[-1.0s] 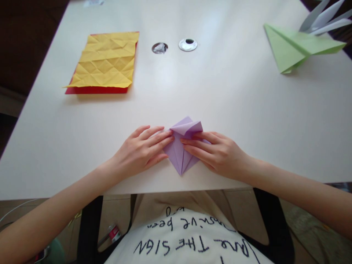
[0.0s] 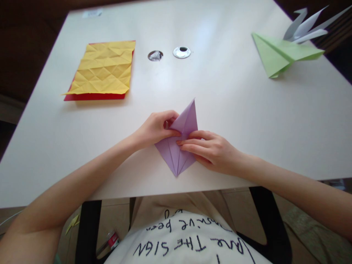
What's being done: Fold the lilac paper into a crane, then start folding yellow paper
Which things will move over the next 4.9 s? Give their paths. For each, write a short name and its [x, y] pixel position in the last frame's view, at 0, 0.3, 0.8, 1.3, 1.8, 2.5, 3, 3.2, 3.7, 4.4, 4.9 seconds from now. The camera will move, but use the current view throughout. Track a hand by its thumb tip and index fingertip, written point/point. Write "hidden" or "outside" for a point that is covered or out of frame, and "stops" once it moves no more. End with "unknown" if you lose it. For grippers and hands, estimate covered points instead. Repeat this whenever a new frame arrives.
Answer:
lilac folded origami paper: [178, 142] [178, 142] [178, 160] stops
left hand: [179, 134]/[180, 126] [182, 135]/[182, 133] [182, 146]/[177, 116] [167, 167]/[177, 154] [173, 169]/[176, 155] [168, 161]/[181, 151] [179, 165]/[186, 158] [180, 171]/[187, 160] [180, 173]/[187, 159] [180, 174]/[187, 160] [181, 173]/[187, 155]
right hand: [193, 150]/[182, 150] [195, 148]/[182, 151] [196, 171]/[183, 170] [197, 171]/[185, 171] [197, 169]/[188, 168] [207, 147]/[197, 142] [204, 155]/[193, 152] [202, 156]/[194, 155] [203, 156]/[197, 158] [204, 158]/[196, 160] [206, 159]/[196, 159]

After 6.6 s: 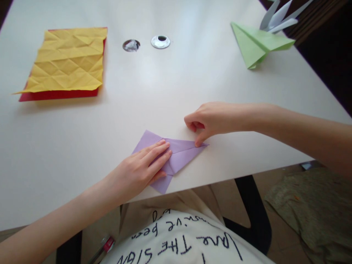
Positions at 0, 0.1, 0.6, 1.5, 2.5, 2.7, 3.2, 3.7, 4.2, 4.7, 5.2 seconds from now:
lilac folded origami paper: [168, 157] [169, 157] [167, 157] [174, 173] [175, 168] [172, 153] stops
left hand: [165, 172]/[172, 154] [165, 172]/[172, 154] [170, 173]/[171, 152] [158, 186]/[170, 175] [162, 177]/[175, 160] [161, 167]/[172, 147] [167, 166]/[174, 145] [153, 166]/[160, 147] [147, 173]/[157, 151] [149, 173]/[159, 151] [156, 184]/[162, 152]
right hand: [196, 141]/[198, 133] [200, 140]/[202, 133] [204, 132]/[204, 134] [197, 182]/[184, 178] [195, 170]/[180, 158] [191, 173]/[177, 144] [189, 165]/[177, 145] [196, 155]/[183, 143] [193, 159]/[181, 144] [193, 164]/[177, 146] [195, 173]/[176, 146]

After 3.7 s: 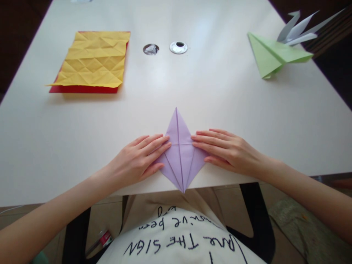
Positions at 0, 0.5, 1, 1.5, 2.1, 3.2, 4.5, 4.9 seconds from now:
lilac folded origami paper: [180, 152] [180, 153] [181, 152] [181, 152] [181, 153] [175, 157] [176, 143] [174, 137]
left hand: [163, 163]/[172, 145] [157, 169]/[168, 149] [160, 169]/[170, 149] [165, 180]/[172, 151] [175, 204]/[174, 161] [175, 180]/[176, 150] [171, 189]/[173, 154] [170, 186]/[174, 151]
right hand: [206, 157]/[194, 144] [203, 161]/[192, 145] [202, 165]/[188, 146] [203, 174]/[187, 146] [201, 206]/[186, 160] [191, 220]/[175, 179] [198, 192]/[184, 155] [194, 190]/[180, 154]

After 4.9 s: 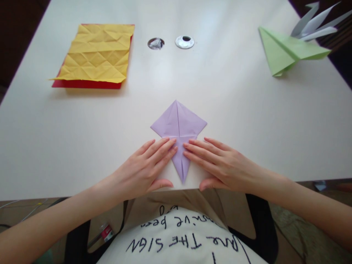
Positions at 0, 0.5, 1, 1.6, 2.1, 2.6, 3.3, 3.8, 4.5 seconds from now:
lilac folded origami paper: [179, 136] [181, 138] [182, 137] [199, 147] [203, 150] stops
left hand: [173, 185]/[178, 149] [169, 201]/[179, 163] [167, 210]/[182, 174] [172, 176]/[175, 166] [165, 180]/[175, 169] [159, 182]/[171, 170] [160, 186]/[169, 170] [161, 187]/[164, 170] [161, 187]/[159, 169]
right hand: [198, 190]/[185, 153] [201, 206]/[185, 161] [205, 218]/[183, 174] [194, 163]/[184, 156] [185, 164]/[190, 163] [181, 162]/[189, 165] stops

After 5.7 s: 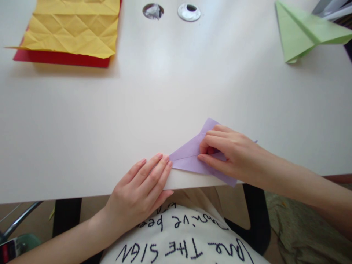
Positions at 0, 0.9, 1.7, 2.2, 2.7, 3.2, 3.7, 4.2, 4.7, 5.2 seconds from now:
left hand: [173, 191]/[173, 165] [192, 195]/[193, 165] [197, 194]/[189, 149] [196, 198]/[186, 150] [170, 173]/[164, 141] [159, 165]/[153, 142] [158, 160]/[156, 137] [179, 177]/[173, 149] [196, 193]/[184, 154] [201, 202]/[192, 162]
right hand: [200, 154]/[207, 159] [201, 153]/[209, 152] [200, 144]/[193, 144] [203, 156]/[190, 146] [204, 154]/[190, 146] [206, 153]/[189, 147] [205, 153]/[189, 147] stops

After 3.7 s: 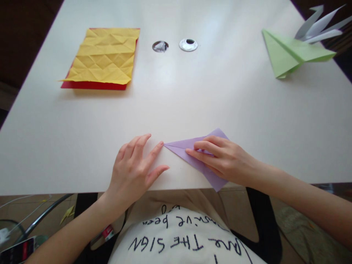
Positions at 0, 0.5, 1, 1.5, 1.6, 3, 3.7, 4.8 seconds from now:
lilac folded origami paper: [205, 157] [205, 157] [205, 156] [205, 156] [205, 156] [208, 155] [199, 161] [200, 160]
left hand: [163, 163]/[161, 143] [181, 178]/[176, 153] [196, 193]/[185, 158] [200, 201]/[192, 165] [201, 204]/[195, 167] [204, 197]/[207, 167] [194, 206]/[199, 176] [197, 203]/[197, 165]
right hand: [202, 157]/[189, 152] [202, 159]/[188, 152] [202, 159]/[189, 153] [202, 159]/[190, 152] [201, 159]/[190, 152] [217, 133]/[210, 134] [214, 161]/[223, 163] [215, 158]/[223, 163]

